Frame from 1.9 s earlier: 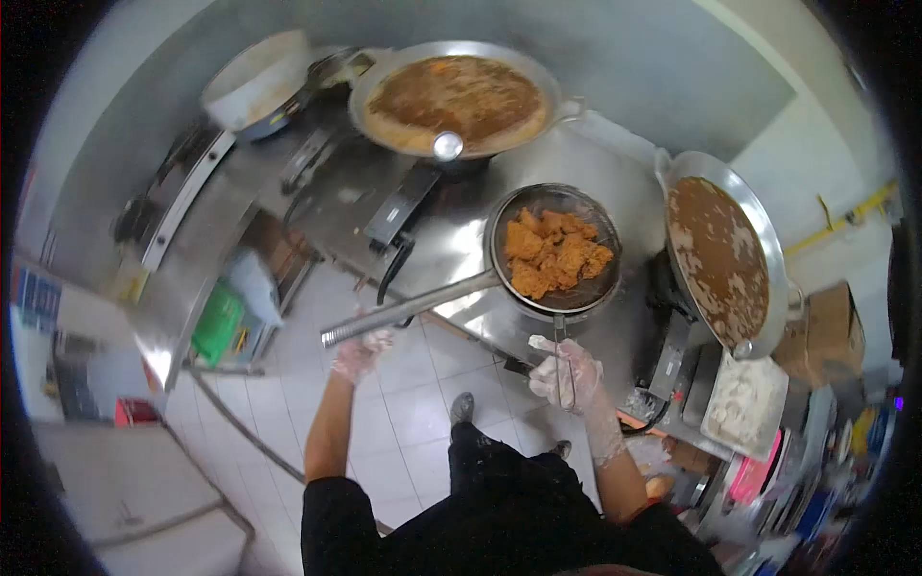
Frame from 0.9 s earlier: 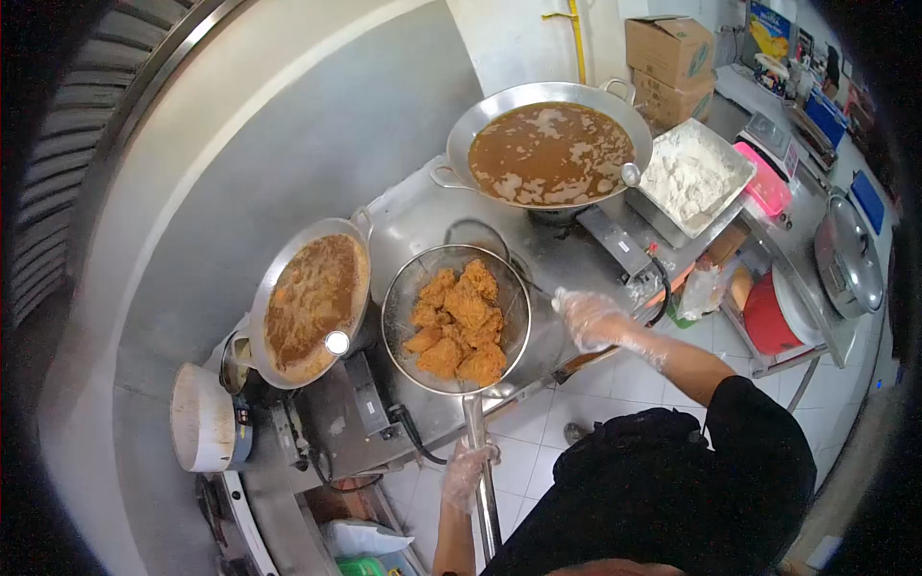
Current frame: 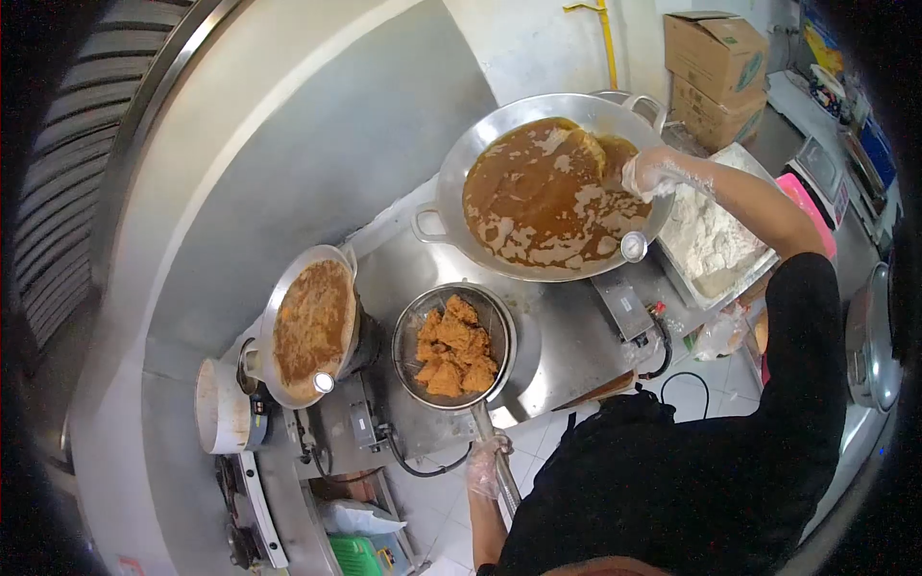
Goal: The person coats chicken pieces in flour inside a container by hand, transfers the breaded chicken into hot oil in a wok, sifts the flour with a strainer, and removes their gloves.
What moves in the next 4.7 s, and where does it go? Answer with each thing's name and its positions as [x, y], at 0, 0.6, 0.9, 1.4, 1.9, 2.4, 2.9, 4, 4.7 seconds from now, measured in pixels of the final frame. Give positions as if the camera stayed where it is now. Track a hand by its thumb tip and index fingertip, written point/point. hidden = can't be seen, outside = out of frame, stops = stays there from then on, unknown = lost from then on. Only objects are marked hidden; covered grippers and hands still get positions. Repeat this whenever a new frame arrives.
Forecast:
large long-handled wire strainer with fried chicken: [452, 347] [431, 365] [403, 396] [434, 368] [463, 348] stops
small fine-mesh skimmer: [579, 153] [483, 228] [426, 278] [460, 366] hidden hidden hidden hidden hidden
flour-coated chicken piece: hidden hidden hidden hidden hidden hidden hidden [752, 203] [734, 210]
left hand: [502, 444]/[500, 439] [492, 465]/[490, 455] [465, 510]/[464, 498] [455, 472]/[458, 474] [458, 467]/[450, 464] [687, 255]/[676, 247] [685, 236]/[674, 231] [691, 265]/[683, 256] [720, 231]/[701, 226]
right hand: [643, 198]/[644, 193] [610, 226]/[605, 222] [562, 325]/[555, 316] [562, 391]/[565, 384] [628, 378]/[631, 367] [742, 187]/[745, 188] [727, 181]/[723, 180] [767, 186]/[749, 188] [755, 195]/[741, 186]

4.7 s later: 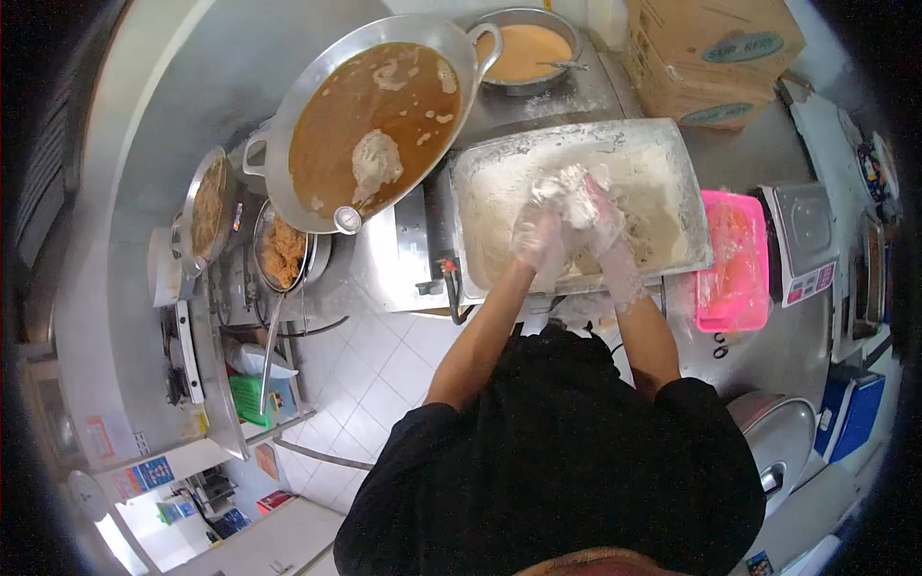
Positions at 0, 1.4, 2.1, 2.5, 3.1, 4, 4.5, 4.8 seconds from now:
flour-coated chicken piece: hidden hidden [595, 195] [579, 210] [607, 170] [395, 104] hidden hidden
left hand: [559, 209]/[539, 195] [545, 254]/[541, 241] [524, 209]/[531, 199] [569, 210]/[564, 201] [536, 222]/[526, 214] [542, 253]/[538, 253] [547, 273]/[547, 270] [536, 260]/[532, 257]
right hand: [591, 200]/[583, 179] [528, 102]/[491, 88] [603, 160]/[592, 154] [578, 187]/[566, 179] [595, 175]/[609, 156] [392, 113]/[381, 102] [510, 139]/[495, 115] [561, 212]/[564, 192]

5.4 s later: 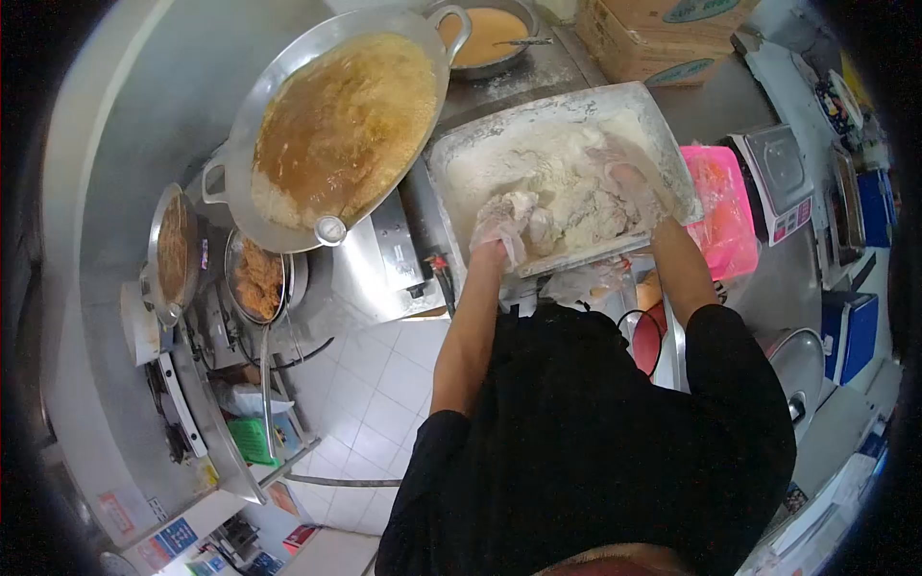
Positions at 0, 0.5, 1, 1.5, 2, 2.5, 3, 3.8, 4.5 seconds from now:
flour-coated chicken piece: hidden hidden [545, 184] [603, 191] [566, 169] [595, 190] [566, 195] [553, 113] [361, 93]
left hand: [514, 216]/[517, 200] [509, 198]/[516, 189] [545, 202]/[538, 186] [536, 175]/[536, 163] [566, 186]/[570, 174] [540, 217]/[537, 202] [555, 217]/[554, 200] [513, 216]/[500, 209] [515, 234]/[505, 225]
right hand: [596, 158]/[588, 145] [554, 205]/[550, 194] [561, 195]/[551, 164] [620, 179]/[609, 166] [569, 183]/[576, 159] [590, 168]/[590, 171] [580, 189]/[574, 169] [554, 118]/[554, 107] [374, 92]/[359, 89]

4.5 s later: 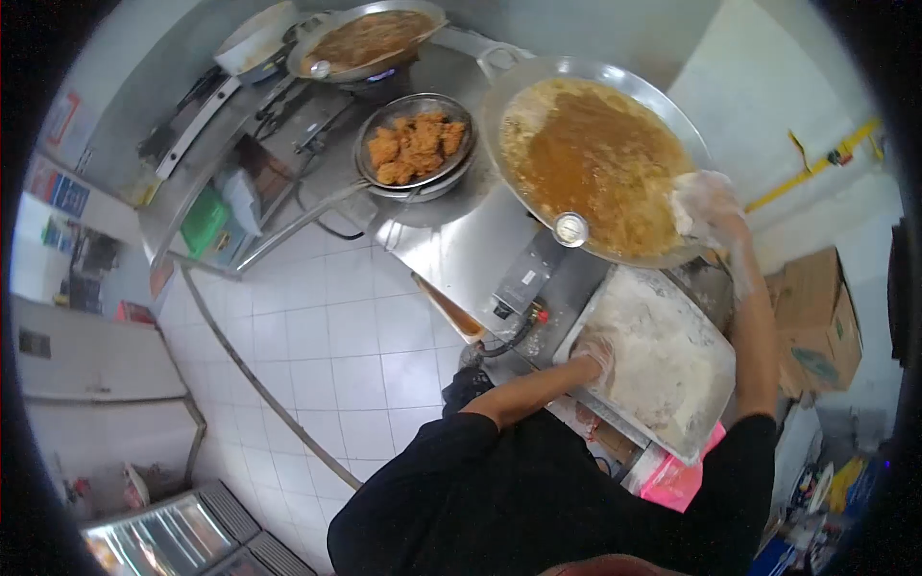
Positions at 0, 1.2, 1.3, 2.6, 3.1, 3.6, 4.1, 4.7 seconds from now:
flour-coated chicken piece: hidden hidden hidden [676, 388] [695, 365] [687, 206] hidden hidden
left hand: [605, 360]/[604, 347] [622, 376]/[618, 371] [631, 390]/[633, 383] [655, 326]/[663, 331] [660, 353]/[659, 344] [649, 229]/[642, 212] [772, 282]/[765, 270] [652, 413]/[654, 405]
right hand: [695, 218]/[690, 203] [669, 400]/[670, 385] [664, 407]/[663, 390] [689, 387]/[690, 370] [711, 358]/[705, 344] [673, 220]/[678, 211] [765, 275]/[763, 260] [648, 391]/[640, 384]

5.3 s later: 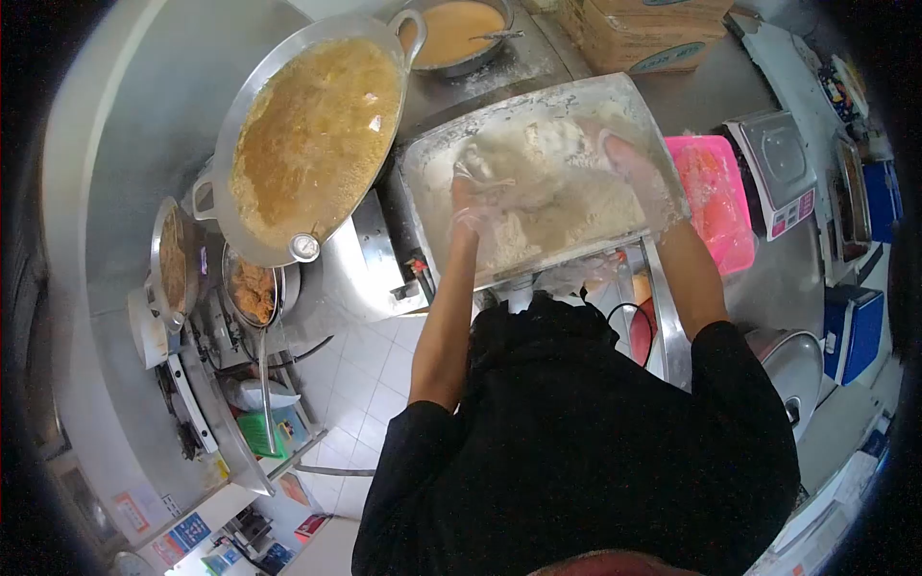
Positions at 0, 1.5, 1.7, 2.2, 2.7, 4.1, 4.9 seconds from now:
flour-coated chicken piece: hidden [517, 154] [521, 153] hidden hidden [402, 25] [353, 72]
left hand: [503, 179]/[487, 163] [494, 176]/[500, 160] [532, 176]/[545, 168] [616, 203]/[589, 162] [596, 209]/[593, 173] [502, 214]/[502, 209] [493, 226]/[492, 218]
right hand: [591, 127]/[574, 129] [534, 172]/[529, 160] [558, 199]/[539, 182] [585, 191]/[579, 176] [577, 198]/[576, 183] [376, 21]/outside [521, 137]/[523, 121]

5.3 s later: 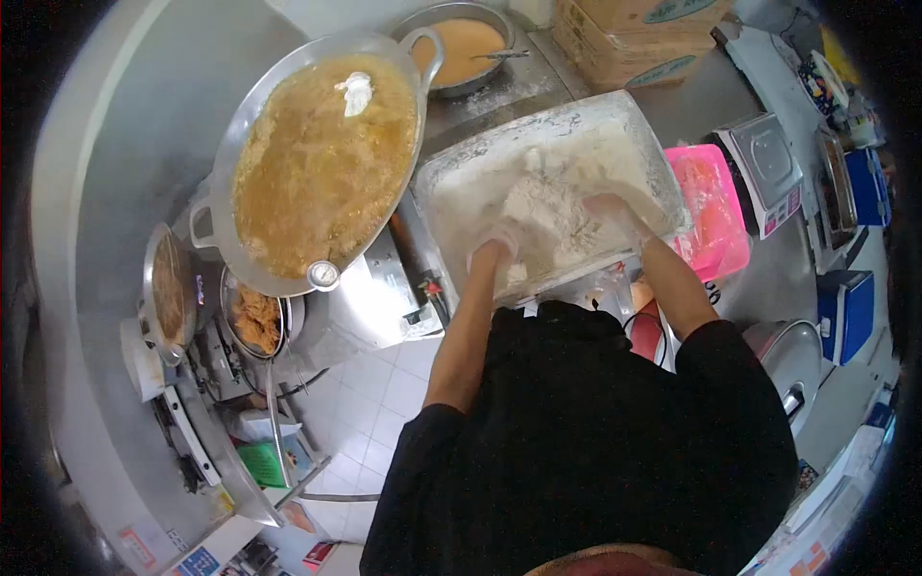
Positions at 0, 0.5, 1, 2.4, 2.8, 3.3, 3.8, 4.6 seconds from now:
left hand: [529, 220]/[514, 217] [527, 222]/[525, 211] [540, 238]/[538, 228] [551, 206]/[548, 195] [575, 229]/[562, 226] [554, 175]/[567, 175] [604, 174]/[586, 169] [614, 191]/[621, 186]
right hand: [576, 207]/[572, 202] [572, 178]/[562, 177] [606, 161]/[593, 153] [581, 193]/[579, 172] [630, 193]/[631, 174] [632, 187]/[640, 161] [644, 178]/[643, 163] [673, 184]/[673, 169]

